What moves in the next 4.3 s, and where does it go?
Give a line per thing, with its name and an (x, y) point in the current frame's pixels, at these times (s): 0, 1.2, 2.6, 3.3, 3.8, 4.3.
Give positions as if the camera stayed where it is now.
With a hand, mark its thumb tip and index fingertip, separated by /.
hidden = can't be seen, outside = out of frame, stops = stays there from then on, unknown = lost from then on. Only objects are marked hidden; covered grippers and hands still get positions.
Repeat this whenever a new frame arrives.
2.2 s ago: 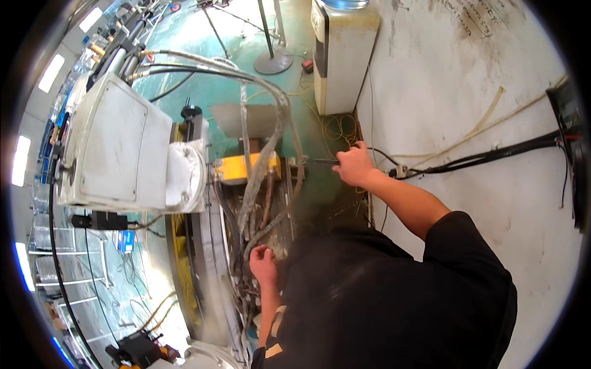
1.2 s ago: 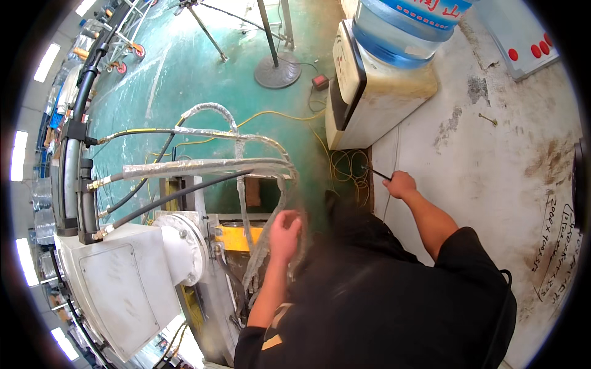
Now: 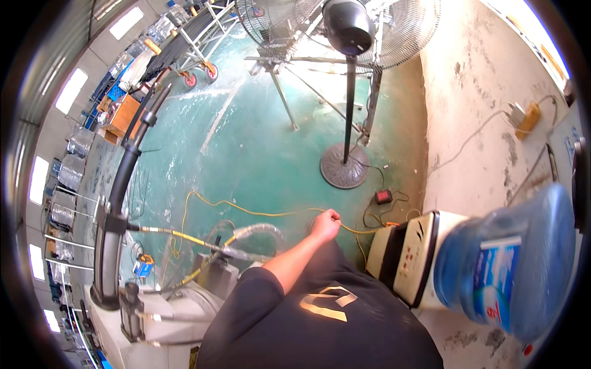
black metal wrench: hidden hidden (211, 93) (152, 105) (128, 109) (119, 112)
left hand: (338, 222)/(337, 218) (272, 108)/(274, 107) (163, 142)/(164, 144) (136, 149)/(137, 149) (135, 144)/(135, 146) (116, 141)/(117, 142)
right hand: (401, 315)/(406, 322) (320, 123)/(328, 127) (213, 92)/(218, 90) (152, 104)/(156, 103) (128, 108)/(131, 107) (119, 111)/(121, 111)

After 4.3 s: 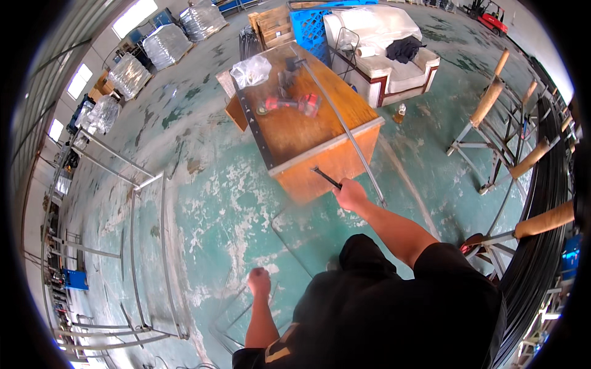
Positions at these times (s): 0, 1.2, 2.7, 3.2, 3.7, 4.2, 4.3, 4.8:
black metal wrench: (328, 179) (294, 118) (294, 118) (294, 118) hidden hidden hidden hidden
left hand: (264, 272)/(264, 271) (260, 171)/(257, 174) (238, 245)/(231, 249) (254, 283)/(248, 294) (288, 347)/(289, 350) outside outside outside
right hand: (334, 189)/(340, 189) (283, 86)/(284, 84) (234, 224)/(234, 226) (249, 258)/(249, 260) (290, 343)/(293, 337) outside outside outside

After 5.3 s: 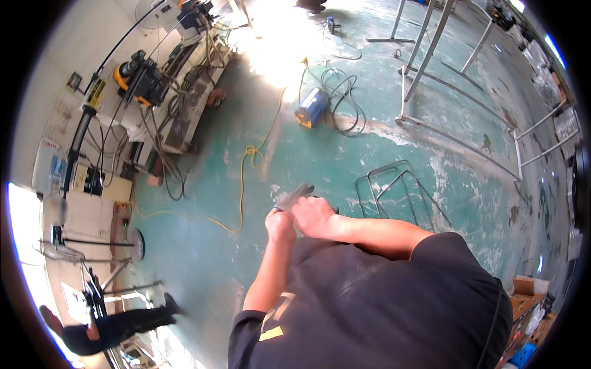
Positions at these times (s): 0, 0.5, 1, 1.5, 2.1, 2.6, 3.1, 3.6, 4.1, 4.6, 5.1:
left hand: (291, 209)/(295, 198) (249, 130)/(256, 123) (240, 78)/(247, 74) (238, 31)/(249, 30) (250, 31)/(250, 34) (257, 26)/(259, 29) outside/(271, 2) outside (259, 7)/(263, 6) outside outside
right hand: (301, 216)/(303, 212) (251, 136)/(254, 132) (239, 69)/(240, 68) (236, 48)/(241, 49) (245, 25)/(251, 26) (254, 14)/(255, 16) (258, 5)/(264, 8) (250, 6)/(254, 7) outside outside (250, 4)/(253, 6)

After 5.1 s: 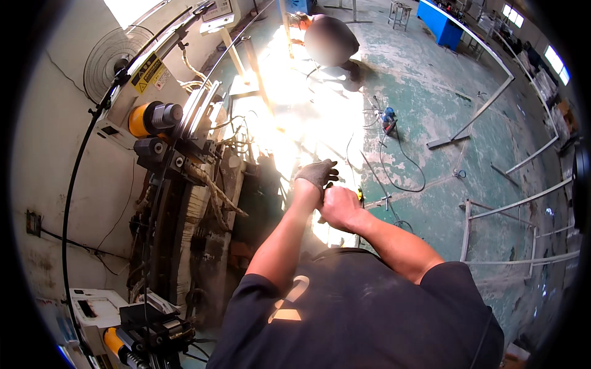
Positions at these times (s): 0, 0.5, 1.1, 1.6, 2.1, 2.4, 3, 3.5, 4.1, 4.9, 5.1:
left hand: (329, 167)/(335, 165) (324, 179)/(332, 179) (325, 193)/(327, 195) (325, 205)/(323, 212) (307, 170)/(318, 163) (301, 146)/(319, 144) (316, 149)/(319, 143) (291, 143)/(309, 141) (303, 152)/(315, 142) (270, 142)/(289, 148) (299, 176)/(313, 185)
right hand: (321, 202)/(327, 202) (328, 180)/(326, 179) (316, 189)/(320, 187) (301, 205)/(303, 201) (299, 204)/(314, 201) (314, 187)/(322, 186) (306, 209)/(315, 209) (308, 208)/(317, 207) (310, 218)/(321, 216) (333, 189)/(329, 182) (347, 189)/(337, 167)

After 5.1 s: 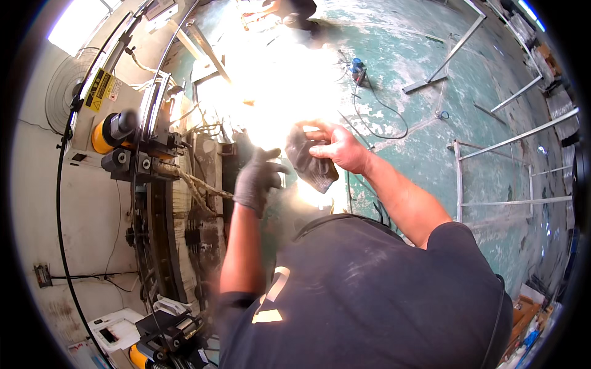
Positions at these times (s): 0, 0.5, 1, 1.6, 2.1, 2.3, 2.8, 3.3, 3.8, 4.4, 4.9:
left hand: (260, 146)/(279, 151) (289, 164)/(290, 166) (271, 153)/(286, 164) (306, 182)/(308, 188) (312, 166)/(310, 175) (313, 166)/(309, 170) (327, 149)/(325, 147) (330, 154)/(326, 155) (318, 164)/(317, 163) (327, 144)/(324, 146) (341, 150)/(336, 153)
right hand: (311, 149)/(297, 127) (305, 163)/(304, 156) (308, 167)/(304, 164) (309, 165)/(309, 164) (318, 144)/(312, 145) (309, 142)/(301, 136) (312, 117)/(298, 121) (313, 139)/(308, 138) (325, 115)/(304, 116) (316, 111)/(303, 113) (324, 111)/(309, 121)

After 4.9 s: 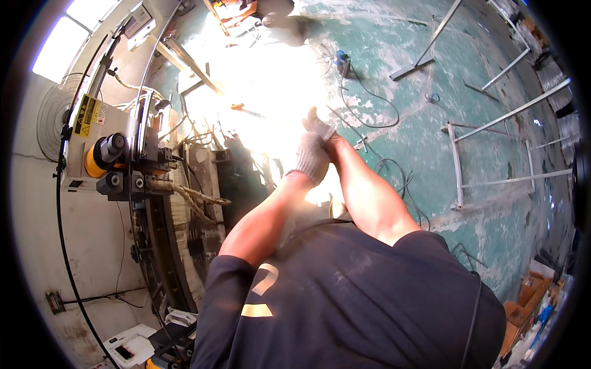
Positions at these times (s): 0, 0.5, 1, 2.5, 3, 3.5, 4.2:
green and black tape measure: hidden hidden hidden (47, 150) (130, 259) (170, 285) (171, 284)
left hand: (325, 148)/(320, 151) (322, 143)/(318, 146) (327, 146)/(325, 149) (153, 261)/(155, 252) (125, 267)/(127, 254) (164, 291)/(165, 278) (173, 280)/(165, 278)
right hand: (305, 109)/(292, 122) (294, 118)/(286, 96) (292, 90)/(286, 88) (58, 166)/(59, 159) (131, 257)/(117, 263) (176, 290)/(152, 278) (172, 286)/(161, 276)

